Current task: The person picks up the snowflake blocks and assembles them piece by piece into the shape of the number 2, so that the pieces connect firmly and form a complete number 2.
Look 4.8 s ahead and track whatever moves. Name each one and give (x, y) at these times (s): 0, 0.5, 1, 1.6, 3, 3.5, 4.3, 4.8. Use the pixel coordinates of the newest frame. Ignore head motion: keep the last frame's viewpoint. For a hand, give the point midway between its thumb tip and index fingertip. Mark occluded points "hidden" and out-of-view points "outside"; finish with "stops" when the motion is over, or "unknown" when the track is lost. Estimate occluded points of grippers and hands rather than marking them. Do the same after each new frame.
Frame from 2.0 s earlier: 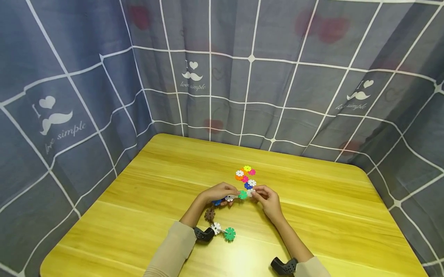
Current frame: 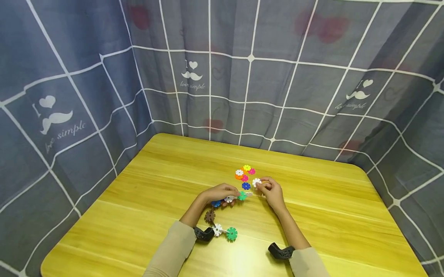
multicolored snowflake block chain: (216, 204) (217, 203) (217, 204) (217, 203) (217, 204) (219, 184) (206, 180) (210, 180)
white snowflake block: (248, 194) (248, 193) (249, 192) (249, 192) (247, 193) (251, 187) (234, 195) (237, 198)
white snowflake block: (257, 182) (255, 190) (256, 191) (255, 192) (253, 192) (257, 187) (240, 198) (243, 202)
white snowflake block: (239, 172) (239, 172) (239, 172) (239, 172) (239, 172) (239, 172) (239, 172) (249, 174)
orange snowflake block: (239, 177) (239, 177) (239, 177) (239, 177) (239, 177) (239, 177) (239, 177) (247, 170)
left hand: (237, 200) (237, 199) (237, 199) (237, 198) (237, 199) (228, 184) (213, 185) (218, 186)
right hand: (256, 183) (255, 189) (255, 190) (254, 192) (253, 192) (258, 187) (237, 172) (241, 177)

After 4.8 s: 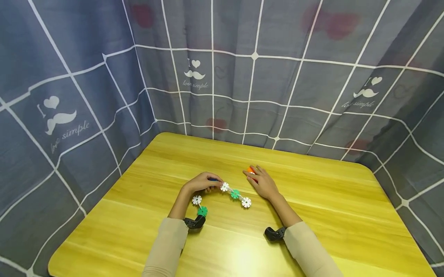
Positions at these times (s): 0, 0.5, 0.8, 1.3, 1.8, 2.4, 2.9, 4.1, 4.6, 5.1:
multicolored snowflake block chain: (214, 180) (242, 175) (261, 176) (263, 177) (272, 179) (269, 177) (268, 177) (267, 180) (261, 174) (254, 169)
white snowflake block: (241, 199) (258, 202) (266, 204) (267, 204) (265, 203) (263, 202) (261, 202) (247, 198) (253, 198) hidden
white snowflake block: (246, 202) (260, 209) (266, 211) (266, 211) (262, 209) (261, 208) (259, 207) (243, 202) (252, 203) (267, 199)
white snowflake block: (253, 174) (275, 186) (291, 194) (286, 198) (277, 202) (276, 201) (277, 201) (274, 198) (274, 197) (277, 197)
orange snowflake block: (250, 170) (283, 180) (289, 190) (284, 193) (278, 196) (276, 195) hidden (284, 200) stops
left hand: (221, 185) (248, 183) (265, 179) (236, 175) (246, 174) (236, 177) (259, 210) (244, 204) (252, 206) (266, 195)
right hand: (244, 177) (276, 187) (281, 197) (276, 200) (268, 205) (268, 203) (272, 200) stops

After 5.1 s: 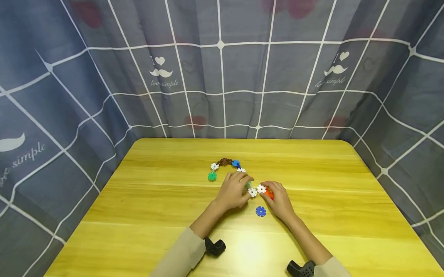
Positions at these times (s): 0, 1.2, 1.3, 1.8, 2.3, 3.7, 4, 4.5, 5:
multicolored snowflake block chain: (236, 164) (210, 184) (212, 184) (210, 189) (211, 190) (207, 191) (207, 191) (208, 191) (222, 168)
white snowflake block: (262, 189) (256, 189) (256, 188) (257, 190) (258, 189) (254, 196) (255, 195) (256, 197) (250, 200)
dark blue snowflake block: (261, 212) (261, 212) (261, 212) (261, 212) (261, 212) (263, 197) (263, 197) (261, 198) (254, 204)
left hand: (251, 188) (249, 191) (250, 191) (251, 192) (252, 192) (251, 198) stops
right hand: (260, 191) (257, 192) (257, 192) (258, 195) (257, 195) (265, 196) (266, 197) (265, 198) (269, 195)

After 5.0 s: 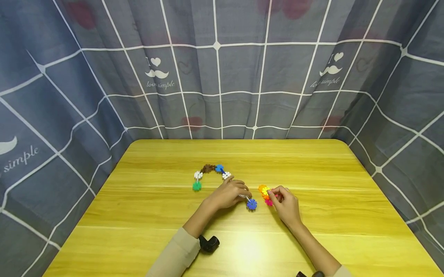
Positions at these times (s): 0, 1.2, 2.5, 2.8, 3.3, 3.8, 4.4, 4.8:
multicolored snowflake block chain: (219, 168) (238, 160) (246, 163) (246, 163) (246, 165) (246, 164) (245, 165) (243, 172)
white snowflake block: hidden (240, 185) (240, 186) (241, 187) (243, 189) (242, 189) (240, 191) (242, 199)
white snowflake block: hidden (241, 190) (239, 192) (239, 192) (241, 195) (241, 194) (238, 197) (242, 206)
white snowflake block: (248, 200) (241, 197) (237, 198) (237, 198) (241, 201) (241, 201) (237, 204) (241, 214)
dark blue snowflake block: (252, 205) (241, 203) (234, 204) (235, 204) (240, 209) (239, 209) (235, 211) (240, 222)
pink snowflake block: (277, 197) hidden hidden hidden hidden (266, 198) stops
left hand: (248, 200) (240, 208) (233, 208) (235, 209) (234, 204) (216, 161) (221, 167) (221, 179)

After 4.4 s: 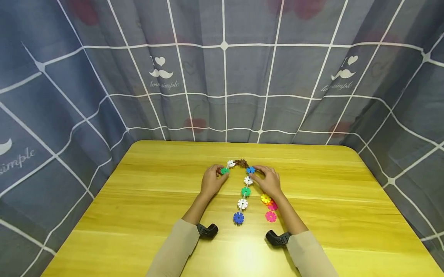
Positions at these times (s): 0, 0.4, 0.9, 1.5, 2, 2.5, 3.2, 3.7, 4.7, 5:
multicolored snowflake block chain: (250, 171) (248, 178) (248, 178) (244, 181) (242, 183) (241, 182) (241, 181) (240, 181) (227, 191) (223, 192)
white snowflake block: (244, 198) (247, 207) (250, 208) (260, 210) (258, 213) (258, 213) (258, 212) (257, 210) (255, 213) (252, 212)
white snowflake block: (242, 204) (246, 214) (250, 215) (264, 217) (262, 221) (262, 220) (262, 218) stops
white snowflake block: (241, 211) (245, 222) (251, 224) (267, 225) (265, 229) (265, 229) (266, 227) (264, 225) stops
dark blue snowflake block: (239, 219) (244, 230) (250, 233) (271, 233) (268, 238) (268, 238) (269, 235) (268, 234) (275, 231) (273, 228)
left hand: (225, 171) (225, 185) (225, 190) (218, 179) (219, 179) (218, 181) (217, 181) (216, 181) (224, 189) (223, 190)
right hand: (250, 171) (249, 178) (249, 179) (248, 182) (245, 185) (245, 186) (245, 186) (244, 186) (233, 195) (227, 196)

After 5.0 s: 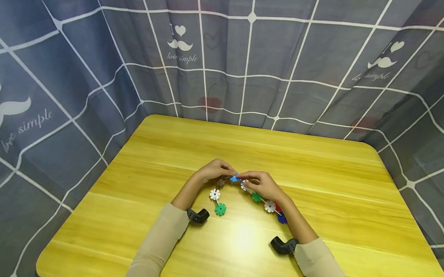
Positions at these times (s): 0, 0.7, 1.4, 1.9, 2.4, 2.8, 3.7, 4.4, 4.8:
multicolored snowflake block chain: (234, 178) (237, 177) (233, 171) (234, 171) (236, 172) (235, 174) (228, 171) (231, 164) (224, 181)
white snowflake block: (263, 201) (264, 206) (265, 211) (254, 210) (259, 204) hidden hidden hidden hidden
white snowflake block: (270, 206) (267, 211) (270, 219) (258, 219) (264, 212) (265, 210) (260, 201) (260, 194) hidden
white snowflake block: (276, 212) (275, 219) (274, 227) (261, 227) (268, 219) (268, 215) (266, 207) hidden hidden
dark blue snowflake block: (282, 219) (278, 225) (279, 235) (264, 237) (273, 227) (274, 224) (272, 213) (271, 208) hidden
left hand: (234, 175) (238, 173) (233, 167) (233, 168) (235, 169) (234, 172) (227, 169) (227, 159) (233, 180)

